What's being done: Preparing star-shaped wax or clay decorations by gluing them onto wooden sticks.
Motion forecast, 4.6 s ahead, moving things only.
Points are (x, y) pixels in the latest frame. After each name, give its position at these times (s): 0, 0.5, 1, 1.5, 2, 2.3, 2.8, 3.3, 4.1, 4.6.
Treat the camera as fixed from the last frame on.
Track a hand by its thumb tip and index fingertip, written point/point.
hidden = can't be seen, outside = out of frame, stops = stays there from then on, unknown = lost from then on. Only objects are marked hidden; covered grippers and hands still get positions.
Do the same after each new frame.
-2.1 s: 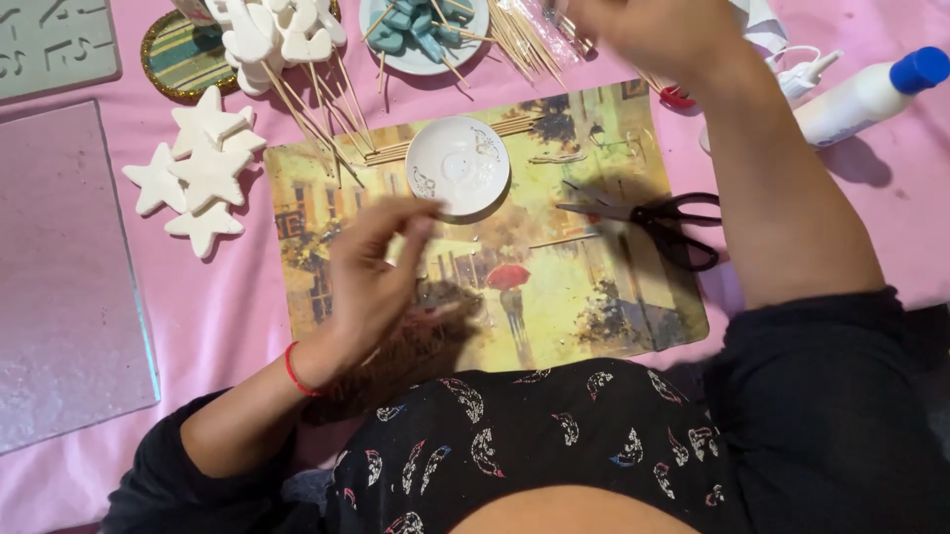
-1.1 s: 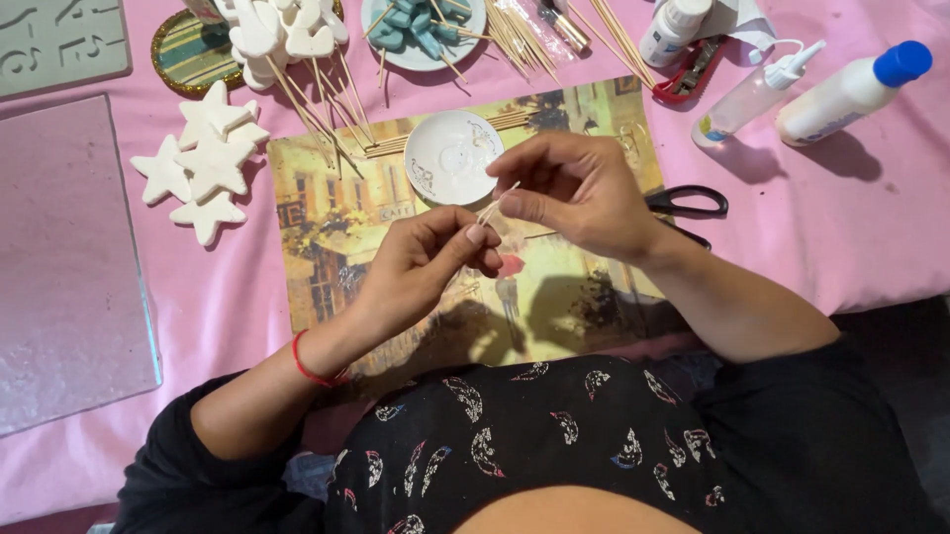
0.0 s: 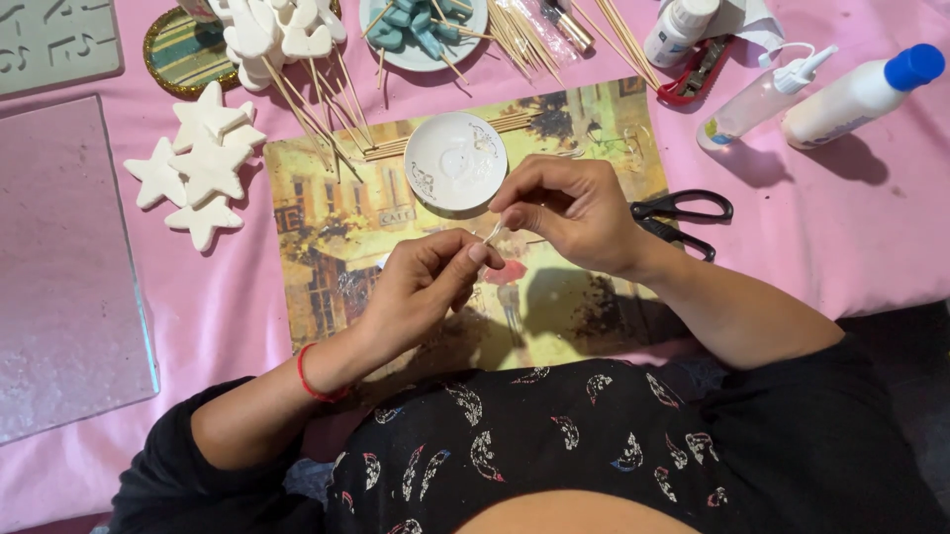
black-handled scissors: (653, 217) (653, 217) (653, 217) (653, 217) (653, 217) (653, 217) (653, 217) (653, 217) (653, 217) (635, 210)
cream wick string bundle: (493, 231) (499, 236) (502, 231) (519, 237) (492, 237) (488, 240) (488, 243) (498, 238) (491, 222) (489, 213)
left hand: (480, 248)/(498, 272) (476, 245)/(498, 271) (471, 247)/(482, 277) (471, 246)/(476, 248) (476, 257)/(482, 240) (476, 249)/(485, 242) (482, 252)/(478, 238) (474, 238)/(487, 244) (463, 240)/(455, 219) (442, 240)/(441, 228)
right hand: (496, 219)/(497, 211) (511, 223)/(506, 224) (525, 204)/(529, 209) (570, 206)/(579, 241) (500, 240)/(492, 223) (493, 234)/(488, 236) (491, 243)/(489, 204) (490, 240)/(490, 201) (521, 212)/(522, 189) (647, 230)/(640, 195)

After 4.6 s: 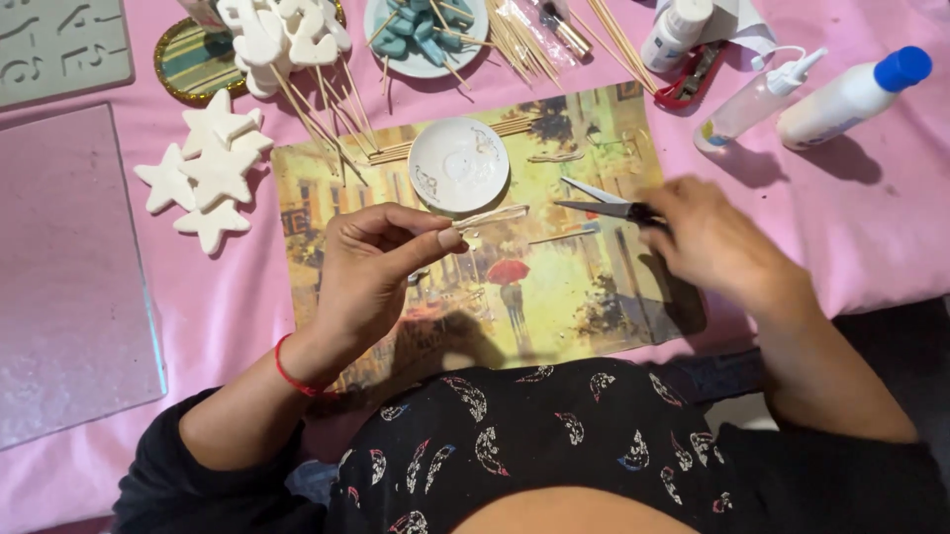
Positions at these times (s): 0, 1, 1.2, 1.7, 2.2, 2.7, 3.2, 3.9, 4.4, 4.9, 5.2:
black-handled scissors: (635, 212) (631, 291) (579, 301) (586, 296) (583, 283) (580, 264) (579, 268) (650, 263) (637, 249) stops
cream wick string bundle: (488, 217) (481, 199) (478, 197) (488, 203) (501, 209) (524, 229) (535, 245) (509, 202) (548, 254) (526, 241) (562, 165)
left hand: (443, 243)/(441, 231) (449, 221)/(440, 205) (447, 219)/(438, 202) (454, 219)/(443, 205) (472, 239)/(459, 223) (499, 261)/(487, 245) (511, 277)/(498, 260) (465, 239)/(464, 223) (520, 272)/(512, 254) (512, 252)/(504, 240) (457, 206)/(451, 193)
right hand: (648, 232)/(640, 197) (641, 354)/(607, 303) (663, 342)/(555, 322) (665, 325)/(548, 316) (680, 304)/(539, 315) (669, 300)/(529, 293) (668, 311)/(543, 311) (696, 297)/(664, 234) (549, 271)/(535, 233) (539, 245)/(534, 246) (561, 160)/(563, 152)

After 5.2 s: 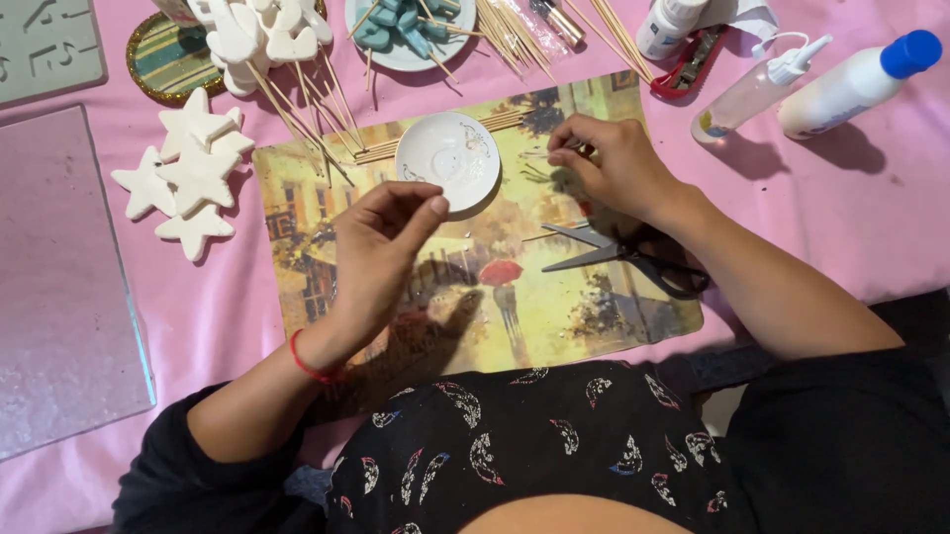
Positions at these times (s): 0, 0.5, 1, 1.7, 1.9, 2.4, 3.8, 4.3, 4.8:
small white tissue wad: (384, 269) (384, 269) (401, 272) (447, 249) (453, 259) (471, 289) hidden (383, 265) (383, 269)
left hand: (444, 205)/(439, 192) (401, 180)/(410, 180) (407, 248)/(413, 263) (459, 265)/(454, 242) (471, 275)/(460, 251) (477, 301)/(480, 280) (428, 256)/(408, 244) (420, 249)/(403, 238) (407, 232)/(395, 223)
right hand: (550, 157)/(552, 148) (563, 135)/(560, 124) (577, 156)/(577, 161) (491, 237)/(488, 235) (471, 249)/(465, 234) (475, 271)/(482, 274) (489, 233)/(495, 223) (485, 246)/(482, 244) (496, 219)/(506, 226)

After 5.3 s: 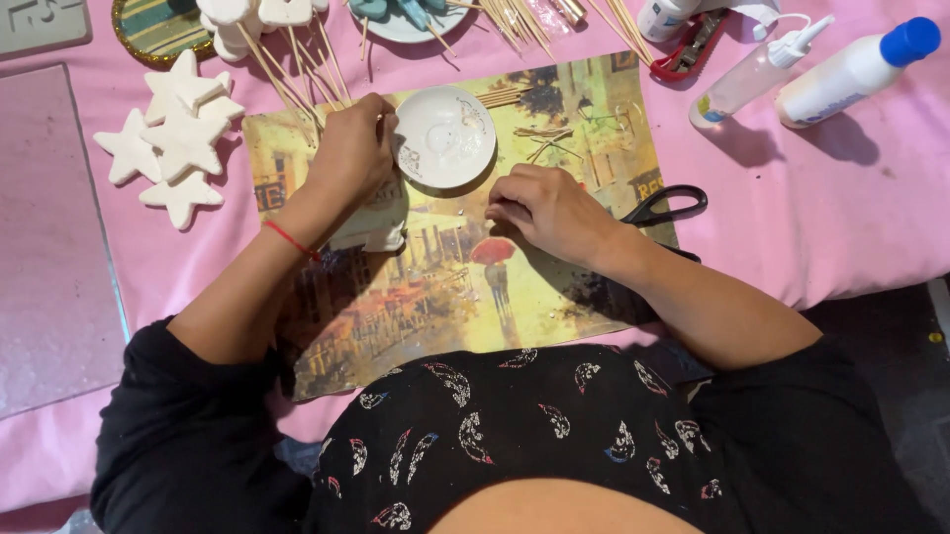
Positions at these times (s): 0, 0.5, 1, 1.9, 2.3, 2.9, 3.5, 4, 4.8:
white patterned saucer: (444, 138) (434, 163) (443, 193) stops
clear glue bottle with nozzle: (745, 82) (745, 82) (745, 82) (827, 238) (758, 178) (661, 130) (569, 112) (489, 108) (463, 100)
left hand: (388, 119)/(389, 121) (382, 162)/(377, 157) (428, 285)/(425, 278) (447, 324)/(446, 313) (450, 334)/(439, 324) (447, 325)/(437, 318) (451, 284)/(433, 285) (498, 172)/(481, 130) (473, 145)/(455, 118)
right hand: (491, 213)/(499, 208) (491, 207)/(501, 205) (889, 106)/(912, 75) (804, 202)/(837, 137) (749, 181)/(795, 105) (656, 157)/(678, 73) (576, 120)/(590, 75) (459, 147)/(476, 49) (438, 139)/(445, 84)

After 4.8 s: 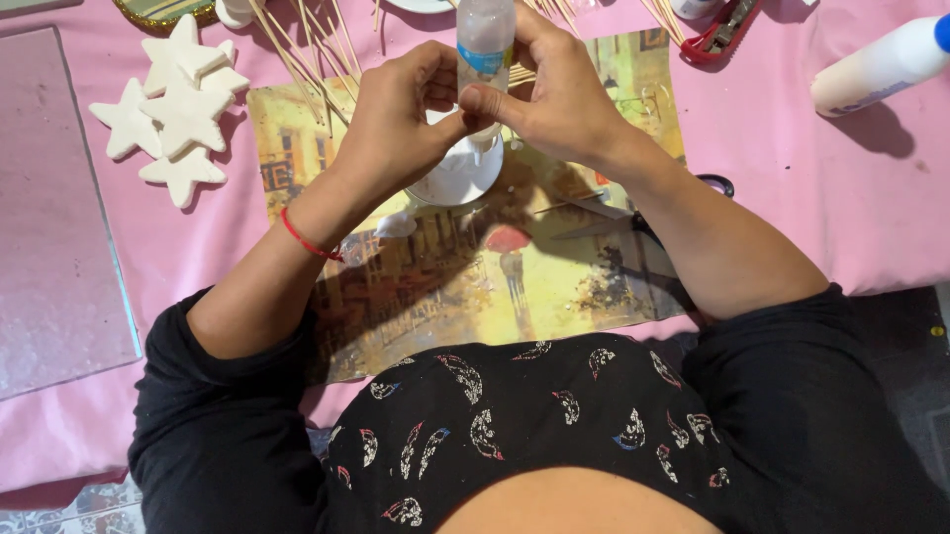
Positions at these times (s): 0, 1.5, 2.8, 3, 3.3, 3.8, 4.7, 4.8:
clear glue bottle with nozzle: (482, 62) (482, 65) (484, 73) (488, 58) (505, 58) (495, 52) (493, 65) (492, 65)
left hand: (490, 114)/(472, 85) (485, 111)/(473, 81) (462, 108)/(467, 87) (471, 116)/(484, 64) (507, 144)/(493, 75) (503, 115)/(476, 67) (487, 115)/(482, 75) (488, 114)/(483, 74)
right hand: (455, 105)/(463, 47) (453, 108)/(460, 41) (454, 102)/(472, 59) (446, 99)/(471, 34) (454, 98)/(487, 35) (474, 83)/(481, 30) (464, 108)/(479, 49) (462, 108)/(481, 48)

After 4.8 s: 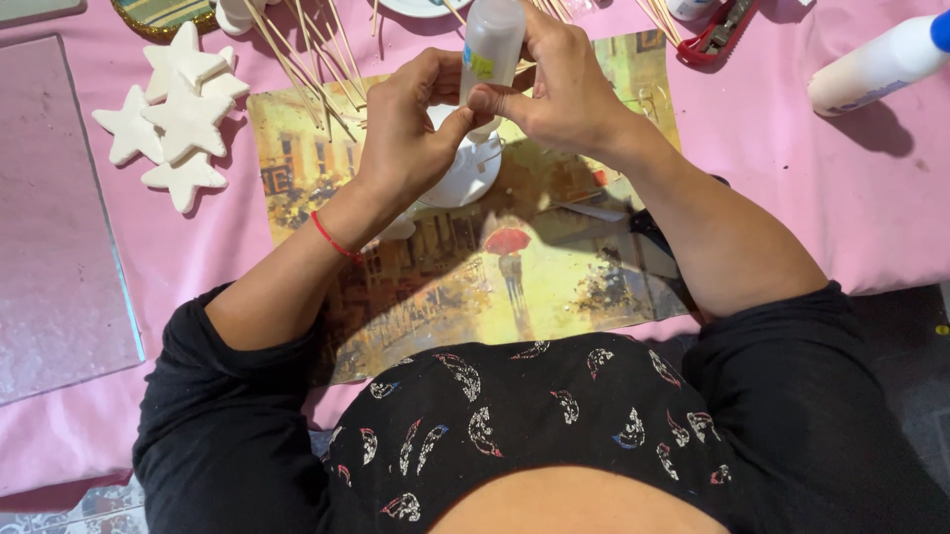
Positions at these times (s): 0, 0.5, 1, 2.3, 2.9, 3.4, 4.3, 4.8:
clear glue bottle with nozzle: (488, 62) (486, 66) (486, 65) (483, 69) (482, 71) (479, 67) (511, 28) (647, 7)
left hand: (485, 111)/(479, 71) (471, 109)/(475, 76) (467, 107)/(472, 76) (463, 112)/(470, 81) (458, 109)/(465, 85) (464, 116)/(469, 81) outside/(325, 10) outside
right hand: (458, 105)/(476, 46) (456, 101)/(468, 51) (451, 95)/(469, 51) (445, 99)/(468, 51) (445, 102)/(475, 53) (467, 106)/(466, 51) outside/(509, 5) outside

